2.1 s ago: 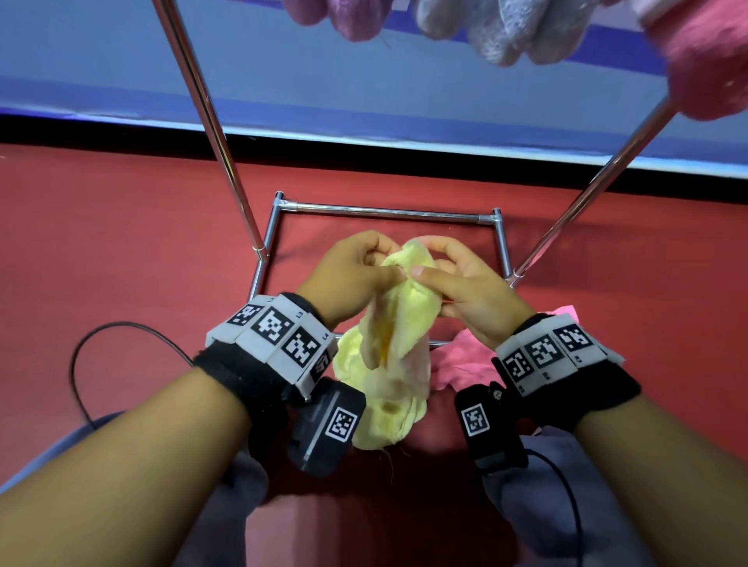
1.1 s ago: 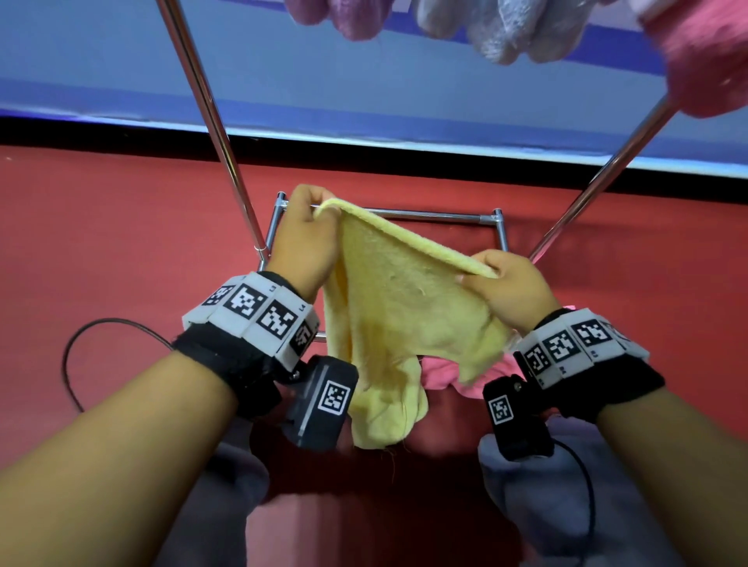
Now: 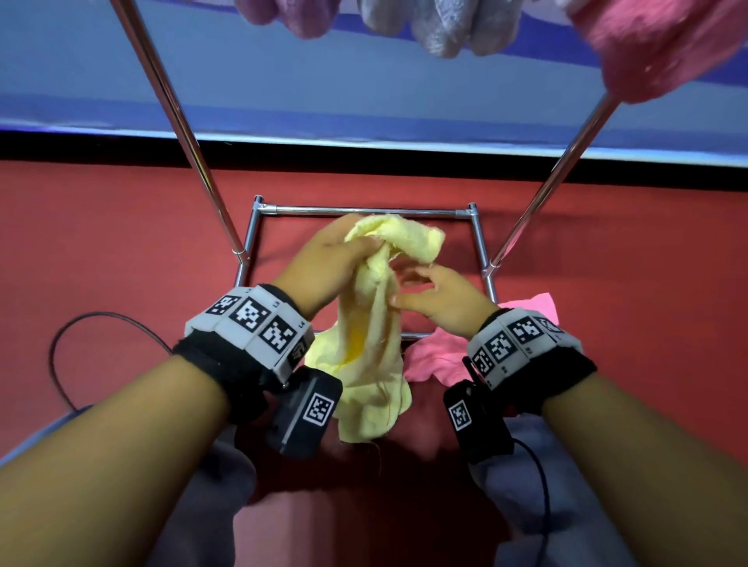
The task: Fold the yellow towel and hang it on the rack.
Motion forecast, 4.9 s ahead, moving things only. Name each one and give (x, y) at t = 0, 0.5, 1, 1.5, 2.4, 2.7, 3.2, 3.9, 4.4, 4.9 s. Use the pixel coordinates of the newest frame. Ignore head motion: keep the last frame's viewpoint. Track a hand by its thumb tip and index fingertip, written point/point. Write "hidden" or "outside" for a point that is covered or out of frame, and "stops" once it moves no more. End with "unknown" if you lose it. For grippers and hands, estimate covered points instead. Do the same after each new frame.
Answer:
yellow terry towel: (372, 292) (380, 285) (375, 274) (391, 257) (382, 260) (388, 263) (437, 378) outside hidden outside
left hand: (381, 243)/(386, 236) (371, 219)/(373, 210) (293, 175)/(317, 180) (301, 188)/(314, 196) (267, 183)/(278, 207) (224, 173)/(239, 198) unknown
right hand: (385, 300)/(387, 274) (411, 278)/(427, 262) (472, 275)/(474, 284) (528, 217)/(534, 236) (533, 229)/(535, 233) (552, 184)/(567, 194) outside unknown

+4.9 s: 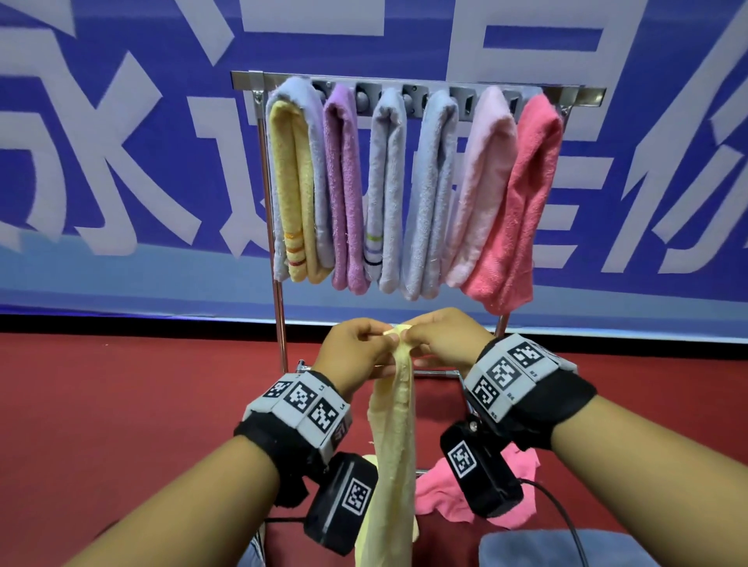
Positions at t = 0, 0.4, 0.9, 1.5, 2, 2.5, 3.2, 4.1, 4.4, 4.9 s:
yellow terry towel: (394, 444) (390, 447) (401, 417) (399, 330) (393, 289) (387, 295) (389, 322) (385, 345) (391, 344) (415, 301)
left hand: (396, 338)/(397, 338) (385, 334)/(409, 331) (387, 368)/(378, 344) (343, 190)/(339, 210) (346, 155)/(320, 167) (335, 164)/(341, 170) (353, 204)/(338, 208) (389, 234)/(386, 235) (385, 230)/(404, 234) (378, 211)/(388, 190)
right hand: (406, 341)/(392, 340) (384, 346)/(392, 342) (407, 303)/(396, 302) (458, 184)/(455, 186) (462, 170)/(459, 160) (452, 188)/(466, 178) (435, 216)/(444, 221) (399, 228)/(394, 235) (389, 227)/(396, 224) (429, 193)/(422, 182)

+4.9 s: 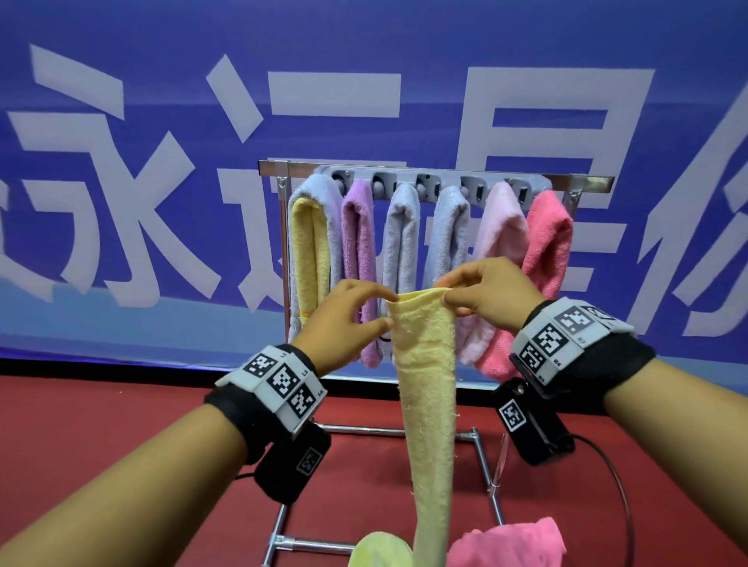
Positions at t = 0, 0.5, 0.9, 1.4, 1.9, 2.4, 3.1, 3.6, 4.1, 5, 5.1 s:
yellow terry towel: (428, 415) (439, 412) (428, 400) (403, 405) (422, 400) (406, 411) (404, 401) (413, 400) (403, 390) (405, 382) (403, 381)
left hand: (392, 320)/(402, 298) (422, 315)/(416, 304) (426, 278)/(409, 277) (429, 307)/(437, 294) (416, 279)/(432, 291) (398, 360)/(411, 365) (391, 292)/(411, 304) (378, 271)/(393, 296) (372, 281)/(387, 293) (374, 254)/(380, 265) (371, 254)/(376, 271)
right hand: (442, 301)/(435, 292) (453, 294)/(442, 282) (464, 277)/(447, 264) (437, 275)/(426, 265) (430, 359)/(425, 350) (419, 314)/(413, 311) (422, 365)/(410, 358) (427, 343)/(428, 348) (436, 362)/(436, 367) (430, 348)/(440, 325) (422, 354)/(419, 334)

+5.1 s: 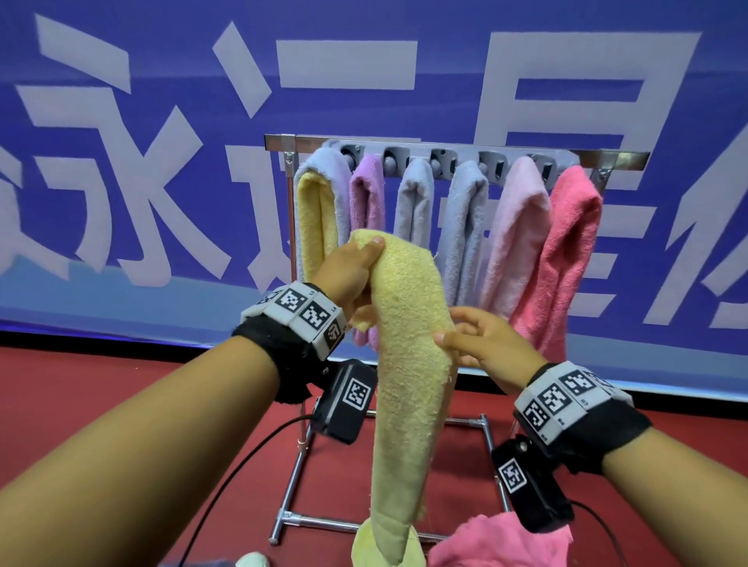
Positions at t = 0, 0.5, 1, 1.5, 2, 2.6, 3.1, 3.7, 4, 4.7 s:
yellow terry towel: (411, 368) (403, 384) (403, 379) (413, 395) (407, 388) (415, 391) (409, 381) (414, 387) (421, 386) (412, 397)
left hand: (380, 233)/(385, 251) (372, 263)/(373, 276) (394, 313)/(403, 327) (406, 296)/(414, 304) (396, 295)/(409, 305) (407, 294)/(419, 295) (411, 306)/(413, 293) (410, 306)/(413, 300) (402, 325)/(416, 329) (391, 298)/(401, 331)
right hand: (432, 340)/(430, 319) (413, 326)/(407, 335) (420, 306)/(412, 288) (447, 336)/(432, 324) (445, 329)/(440, 325) (441, 324)/(459, 314) (450, 326)/(460, 329) (422, 304)/(416, 307) (429, 305)/(423, 292) (423, 319)/(414, 314)

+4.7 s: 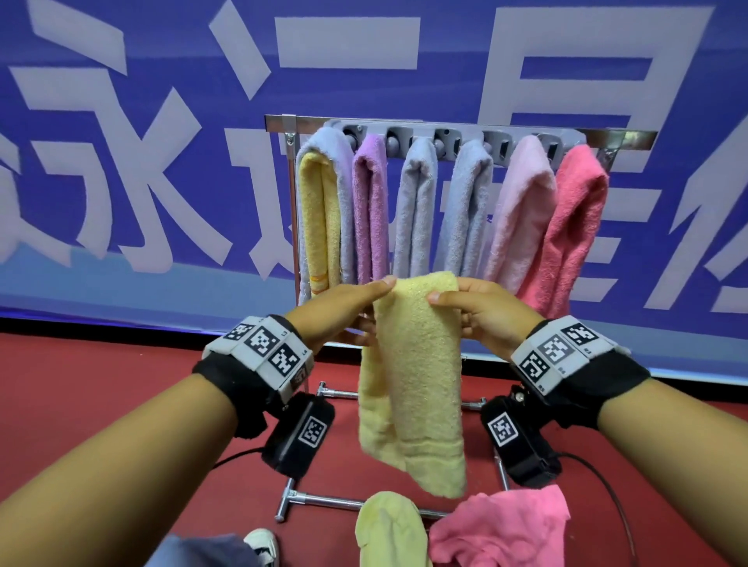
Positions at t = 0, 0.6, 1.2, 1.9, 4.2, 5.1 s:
yellow terry towel: (416, 374) (464, 376) (448, 377) (409, 359) (417, 205) (396, 196)
left hand: (395, 277)/(405, 310) (433, 272)/(451, 276) (434, 315)/(441, 330) (396, 283)/(401, 291) (395, 142)/(405, 144) (365, 261)/(357, 246)
right hand: (427, 298)/(418, 294) (457, 297)/(449, 302) (467, 315)/(471, 305) (433, 304)/(435, 314) (446, 132)/(432, 123) (412, 228)/(427, 222)

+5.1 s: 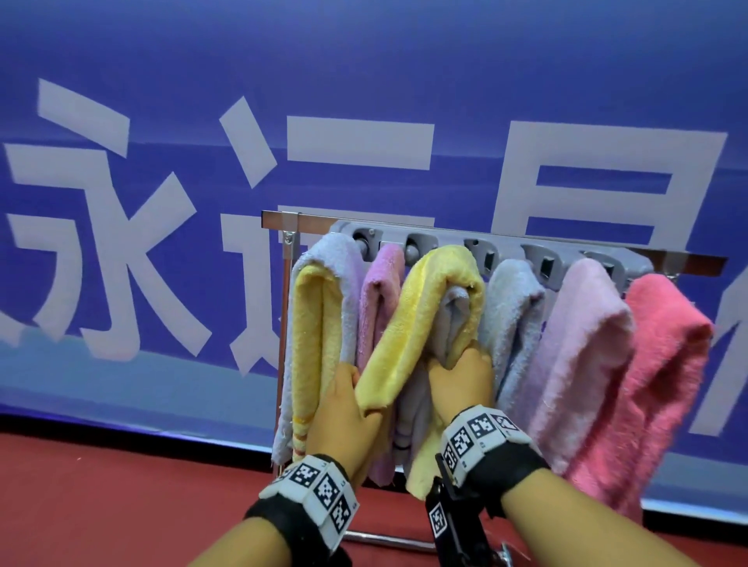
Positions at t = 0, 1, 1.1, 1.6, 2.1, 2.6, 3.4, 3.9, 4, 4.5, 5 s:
yellow terry towel: (421, 327) (450, 353) (453, 352) (452, 349) (457, 359) stops
left hand: (373, 405)/(363, 385) (428, 399)/(403, 359) (443, 396)/(408, 353) (417, 386)/(412, 378) (419, 463)/(420, 476) outside outside outside outside outside outside
right hand: (435, 359)/(453, 351) (433, 416)/(443, 386) (440, 410)/(450, 380) (432, 419)/(427, 427) (487, 500)/(476, 521) outside outside outside outside outside outside

